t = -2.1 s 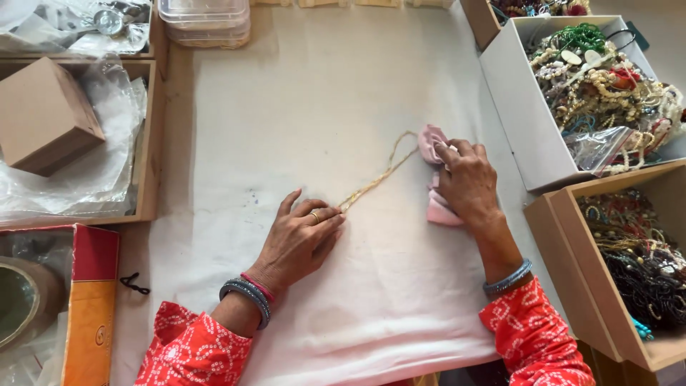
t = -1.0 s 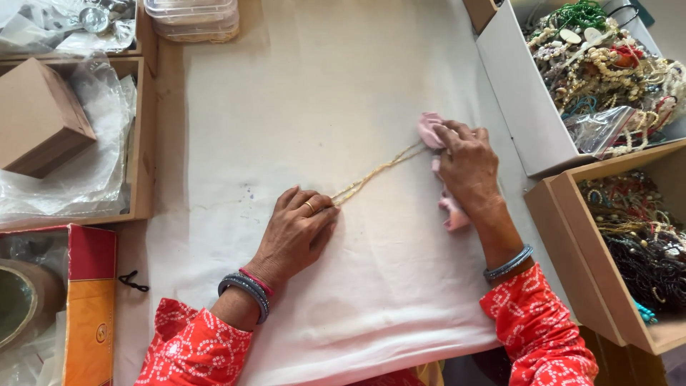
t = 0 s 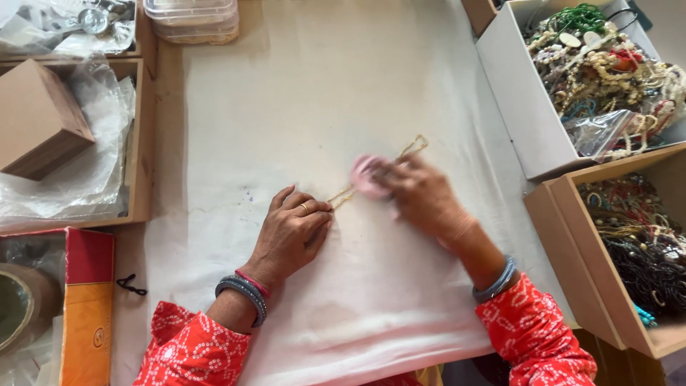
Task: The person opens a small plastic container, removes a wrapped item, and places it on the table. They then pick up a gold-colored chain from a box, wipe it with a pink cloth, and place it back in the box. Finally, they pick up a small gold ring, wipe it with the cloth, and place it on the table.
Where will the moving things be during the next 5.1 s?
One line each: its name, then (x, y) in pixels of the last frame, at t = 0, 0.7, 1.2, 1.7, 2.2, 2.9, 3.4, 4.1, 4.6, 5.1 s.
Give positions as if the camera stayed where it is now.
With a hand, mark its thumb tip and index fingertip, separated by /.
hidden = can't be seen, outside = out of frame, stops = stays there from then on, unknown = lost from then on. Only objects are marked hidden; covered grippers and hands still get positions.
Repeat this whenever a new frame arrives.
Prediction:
gold beaded chain necklace: (348, 192) (373, 175) (369, 191) (383, 200) (379, 190) (367, 220) (370, 203) (363, 209) (357, 217) (380, 186)
pink cloth: (377, 182) (453, 170) (451, 170) (451, 168) (425, 178) (365, 195) (390, 183) (397, 198) (376, 201) (371, 231)
left hand: (328, 222)/(329, 220) (322, 214)/(327, 207) (341, 199)/(348, 180) (378, 124)/(387, 90) (367, 268)/(368, 242) (358, 253)/(355, 242) (357, 253)/(350, 246) (351, 243)/(335, 216) stops
right hand: (395, 207)/(371, 177) (451, 157)/(451, 136) (459, 147)/(452, 130) (460, 147)/(452, 129) (431, 163)/(421, 143) (388, 197)/(368, 175) (406, 185)/(387, 161) (408, 205)/(386, 190) (394, 216)/(373, 195) (399, 232)/(369, 225)

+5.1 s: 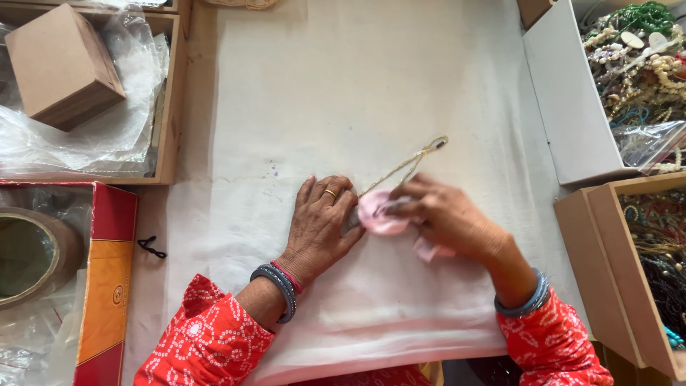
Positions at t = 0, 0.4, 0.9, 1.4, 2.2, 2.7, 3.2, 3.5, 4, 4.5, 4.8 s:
gold beaded chain necklace: (402, 172) (411, 164) (399, 176) (398, 178) (429, 153) (363, 191) stops
pink cloth: (388, 217) (387, 204) (464, 172) (481, 171) (494, 175) (496, 177) (497, 179) (502, 187) (467, 203) (473, 206) (494, 197)
left hand: (364, 228)/(355, 201) (367, 228)/(355, 200) (365, 224)/(352, 200) (361, 207)/(344, 214) (424, 150)/(421, 144) (436, 185)/(436, 159) (456, 174)/(454, 170) (424, 167)/(425, 165) (72, 369)/(61, 369) outside outside
right hand: (417, 221)/(388, 210) (418, 215)/(388, 187) (468, 155)/(458, 135) (489, 145)/(483, 128) (492, 148)/(484, 129) (492, 147)/(485, 130) (488, 147)/(482, 131) (478, 150)/(483, 131) (450, 158)/(452, 147) (466, 165)/(464, 151) (476, 152)/(488, 138)

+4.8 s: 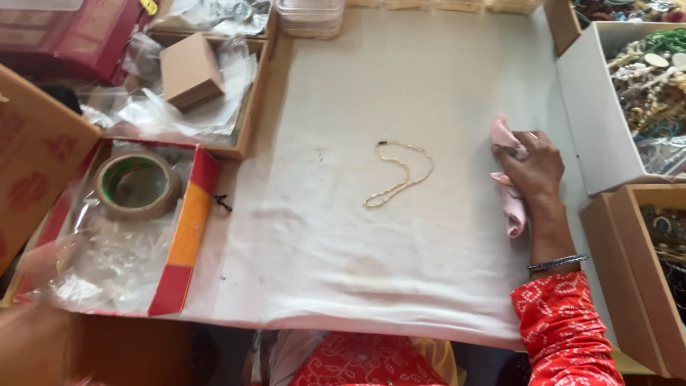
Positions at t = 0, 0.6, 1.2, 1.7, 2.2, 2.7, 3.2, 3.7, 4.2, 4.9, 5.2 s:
gold beaded chain necklace: (403, 174) (397, 171) (390, 172) (385, 164) (392, 148) (407, 148) (394, 122) (409, 136) (412, 149) (398, 121) (404, 130)
pink cloth: (506, 180) (520, 140) stops
left hand: (168, 254)/(152, 226) (383, 148)/(384, 127) (388, 125)/(389, 125) (390, 113)/(403, 113) (376, 103)/(389, 94) (406, 136)/(417, 129) (372, 103)/(383, 84) (396, 124)/(404, 94) (411, 153)/(419, 128) (380, 111)/(387, 81) (398, 127)/(399, 91)
right hand: (496, 148)/(509, 136) (444, 149)/(451, 137) (399, 152)/(404, 133) (397, 162)/(394, 149) (410, 154)/(412, 148) (418, 147)/(419, 134) (410, 159)/(414, 153) (410, 158)/(408, 148) (420, 151)/(421, 139) (414, 161)/(416, 158) (414, 155)/(412, 148)

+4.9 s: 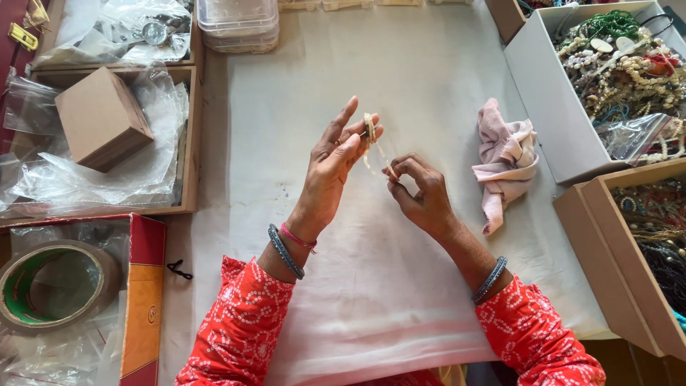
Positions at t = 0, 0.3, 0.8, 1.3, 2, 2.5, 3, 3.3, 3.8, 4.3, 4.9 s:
gold beaded chain necklace: (372, 145) (380, 155) (390, 180) (380, 163) (382, 161) (383, 166) (382, 169) (381, 171) (389, 172) (389, 173) (400, 166)
left hand: (352, 138)/(354, 99) (373, 152)/(368, 109) (397, 190)/(398, 136) (373, 156)/(373, 128) (376, 155)/(371, 131) (388, 176)/(385, 133) (384, 171)/(384, 133) (383, 172)/(379, 138) (386, 180)/(384, 141) (390, 171)/(381, 145) (381, 170)/(383, 151)
right hand: (392, 181)/(395, 178) (393, 178)/(390, 172) (398, 175)/(395, 164) (391, 178)/(395, 173) (395, 174)/(389, 166) (393, 173)/(396, 148) (390, 175)/(395, 145) (388, 174)/(395, 142) (391, 176)/(390, 152) (395, 171)/(397, 148) (416, 154)/(419, 147)

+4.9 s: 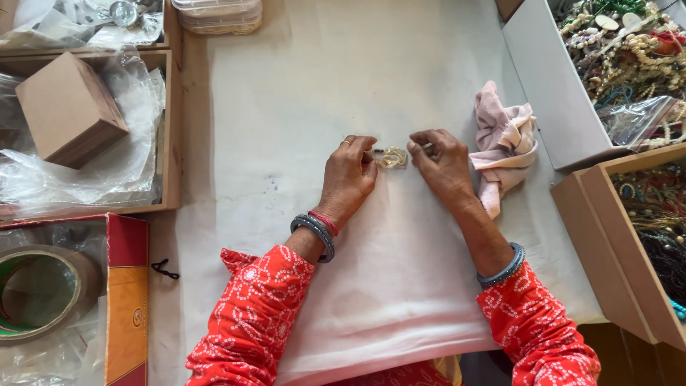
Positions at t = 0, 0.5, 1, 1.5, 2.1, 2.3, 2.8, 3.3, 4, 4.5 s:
left hand: (373, 162)/(374, 142) (382, 164)/(381, 135) (391, 167)/(386, 142) (393, 164)/(386, 146) (393, 163)/(386, 149) (392, 161)/(384, 150) (389, 160)/(381, 148) (385, 157)/(379, 146) (253, 189)/(279, 173) outside
right hand: (409, 144)/(412, 137) (405, 171)/(405, 142) (406, 168)/(407, 140) (409, 154)/(411, 138) (415, 147)/(409, 137) (418, 148)/(410, 133) (422, 148)/(413, 129) (420, 146)/(410, 132) (508, 105)/(473, 103) (501, 109)/(466, 109)

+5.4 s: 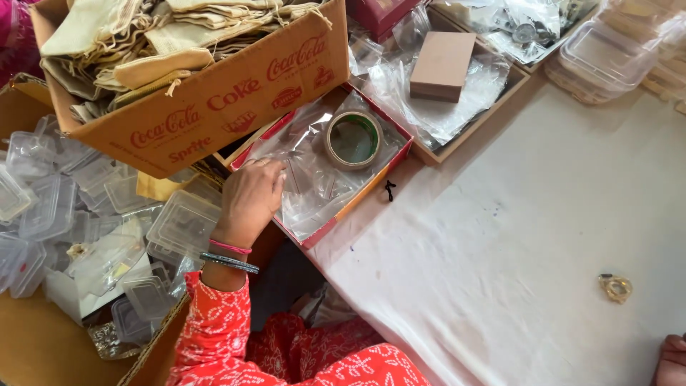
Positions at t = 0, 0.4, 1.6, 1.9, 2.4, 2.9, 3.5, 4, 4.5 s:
small clear zip bag: (295, 182) (286, 179) (601, 278) (602, 280) (583, 273) (612, 297) (613, 296) (615, 292) (608, 295)
left hand: (285, 173)/(283, 166) (267, 180)/(270, 166) (592, 254)/(587, 232) (576, 256)/(574, 256) (575, 241)/(570, 250) (611, 331)/(665, 275) (600, 318)/(646, 276) (629, 324)/(629, 293) (615, 299)/(606, 295)
right hand: outside outside (644, 308)/(632, 300) (645, 312)/(634, 304) (618, 304)/(608, 292) (611, 304)/(603, 304) (685, 329)/(672, 317) (627, 308)/(619, 304) (618, 307)/(607, 300)

